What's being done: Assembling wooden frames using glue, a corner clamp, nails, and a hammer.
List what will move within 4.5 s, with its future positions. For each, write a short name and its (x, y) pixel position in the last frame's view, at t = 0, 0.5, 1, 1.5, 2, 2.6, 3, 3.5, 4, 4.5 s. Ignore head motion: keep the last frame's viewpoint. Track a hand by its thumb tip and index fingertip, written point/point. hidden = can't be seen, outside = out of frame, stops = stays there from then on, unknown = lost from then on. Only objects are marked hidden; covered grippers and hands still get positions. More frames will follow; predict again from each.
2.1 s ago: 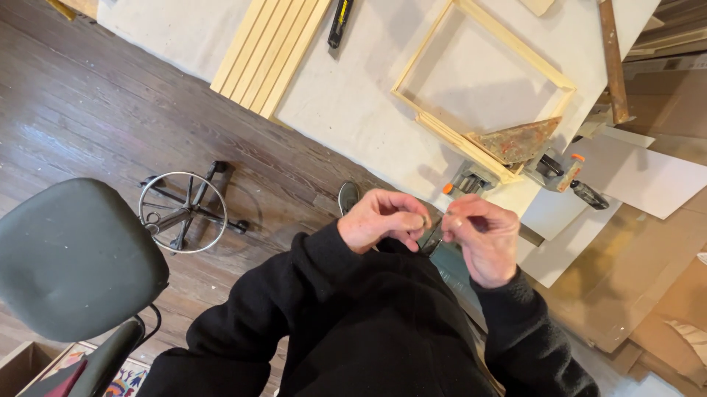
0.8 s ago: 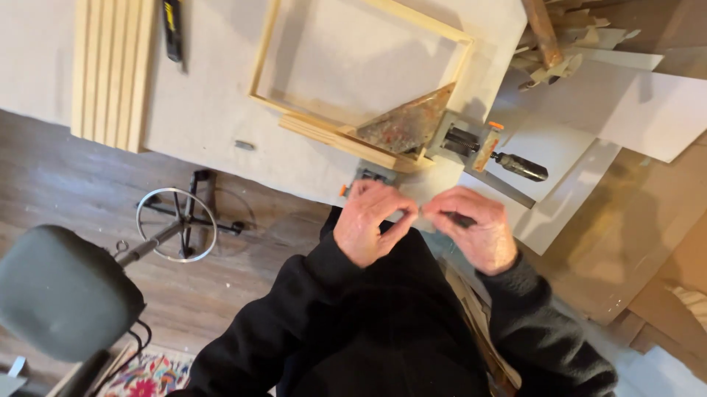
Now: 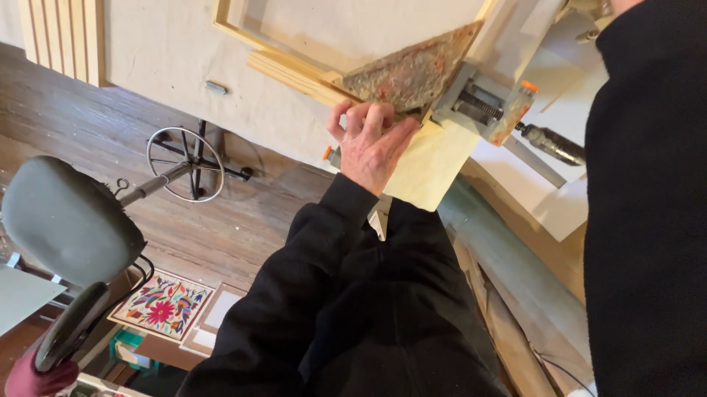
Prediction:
hammer with wooden handle: (516, 15) (481, 80) (442, 85) (458, 105) (490, 202) (445, 191) (441, 191) (438, 194) (481, 250) (455, 230)
left hand: (413, 134)/(413, 126) (414, 133)/(414, 127) (411, 136)/(409, 126) (411, 139)/(408, 131) (412, 137)/(409, 133) (409, 139)/(405, 134) (409, 139)/(404, 135) (410, 142)/(407, 135) (398, 154)/(395, 81) (406, 135)/(418, 72)
right hand: (569, 4)/outside (452, 121)/(472, 126) (430, 125)/(447, 126) (441, 144)/(454, 138) (469, 244)/(485, 228) (443, 246)/(461, 211) (440, 245)/(457, 210) (443, 246)/(461, 211) (457, 301)/(463, 287) (444, 289)/(450, 286)

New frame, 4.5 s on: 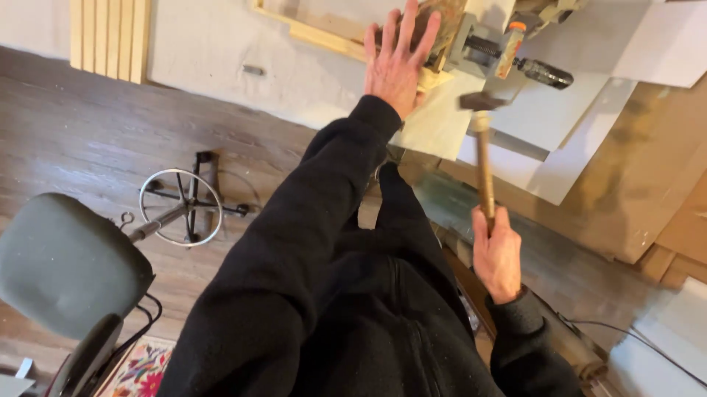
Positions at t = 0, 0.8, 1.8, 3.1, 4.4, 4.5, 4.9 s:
hammer with wooden handle: (484, 154) (456, 120) (546, 83) outside stops
metal corner clamp: (473, 50) (473, 50) (473, 50) (445, 83) (437, 79) (440, 79) (432, 47)
left hand: (420, 88)/(431, 11) (412, 89)/(427, 10) (410, 92)/(419, 9) (398, 179)/(385, 194) (368, 186)/(385, 197) (360, 182)/(388, 202) (411, 109)/(361, 87)
right hand: (487, 210)/(491, 209) (473, 175)/(481, 180) (531, 154)/(529, 153) (521, 67)/(540, 62) (560, 52)/(546, 81) (559, 55)/(545, 78) (559, 56)/(560, 39)

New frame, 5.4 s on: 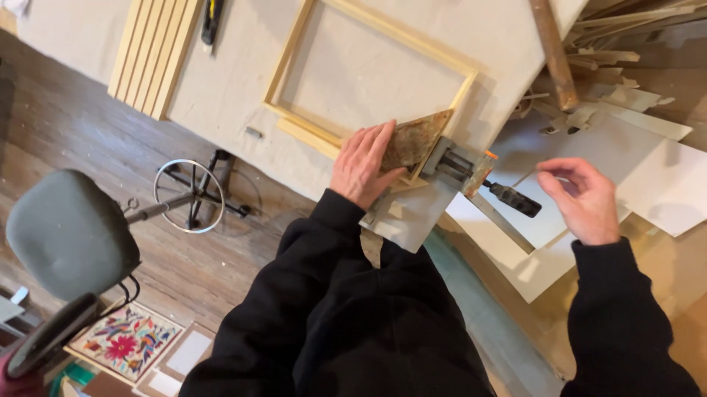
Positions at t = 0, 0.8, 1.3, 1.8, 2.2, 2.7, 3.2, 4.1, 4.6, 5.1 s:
rectangular wooden frame: (370, 86) (377, 76) (200, 108) outside outside hidden outside outside hidden hidden
triangular mottled stone slab: (413, 140) (398, 92) stops
yellow and black utility knife: (211, 19) (211, 19) (211, 19) (211, 19) (211, 19) (211, 19) (211, 19) outside (383, 269) (432, 222)
left hand: (402, 172)/(389, 116) (359, 143)/(347, 121) (106, 95)/(28, 10) outside outside unknown
right hand: (542, 178)/(545, 167) (484, 56)/(484, 47) (419, 119)/(418, 140) outside (28, 238)/outside outside outside (254, 19)/(272, 23) (378, 230)/(399, 241) (432, 200)/(445, 191)

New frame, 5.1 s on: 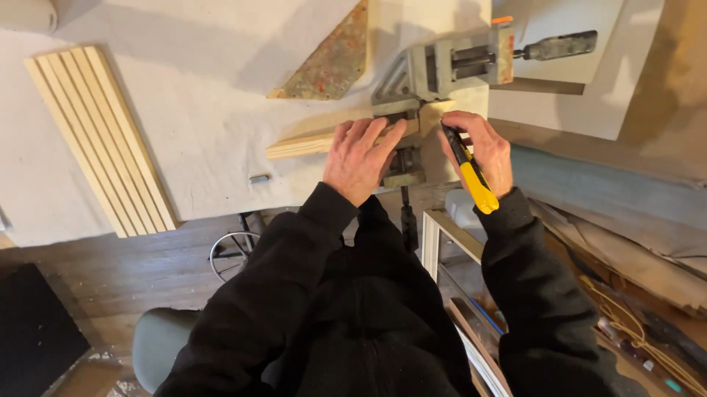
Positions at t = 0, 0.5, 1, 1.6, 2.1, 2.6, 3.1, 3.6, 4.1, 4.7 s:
yellow and black utility knife: (468, 168) (464, 174) (458, 169) (478, 157) (481, 161) (483, 163) (501, 187) (352, 205) (181, 12) (176, 4)
thin pine strip: (75, 149) (75, 149) (75, 149) (75, 149) (75, 149) (75, 149) (75, 149) (75, 149) (102, 177) (131, 146)
left hand: (389, 152)/(402, 121) (384, 149)/(398, 122) (384, 150)/(396, 124) (387, 150)/(397, 124) (386, 152)/(400, 125) (386, 152)/(401, 123) (425, 215)/(412, 188) (125, 255)/(145, 247) (80, 275)/(104, 270) (100, 189)/(89, 188)
right hand: (441, 134)/(448, 118) (433, 145)/(437, 134) (430, 144)/(432, 131) (443, 126)/(453, 117) (448, 128)/(458, 119) (449, 128)/(456, 121) (459, 185)/(470, 178) (290, 233)/(298, 219) (177, 65)/(201, 38) (10, 50)/(64, 80)

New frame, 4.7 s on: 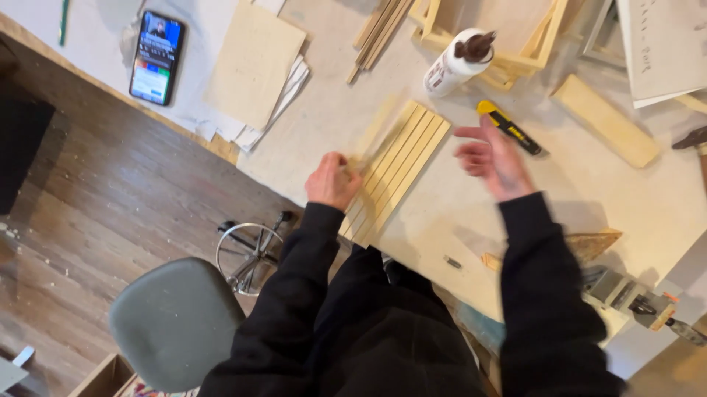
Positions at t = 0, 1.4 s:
thin pine strip: (362, 149) (170, 136)
left hand: (351, 171)/(344, 164) (179, 172)/(193, 172)
right hand: (485, 120)/(458, 135) (573, 145)/(609, 111)

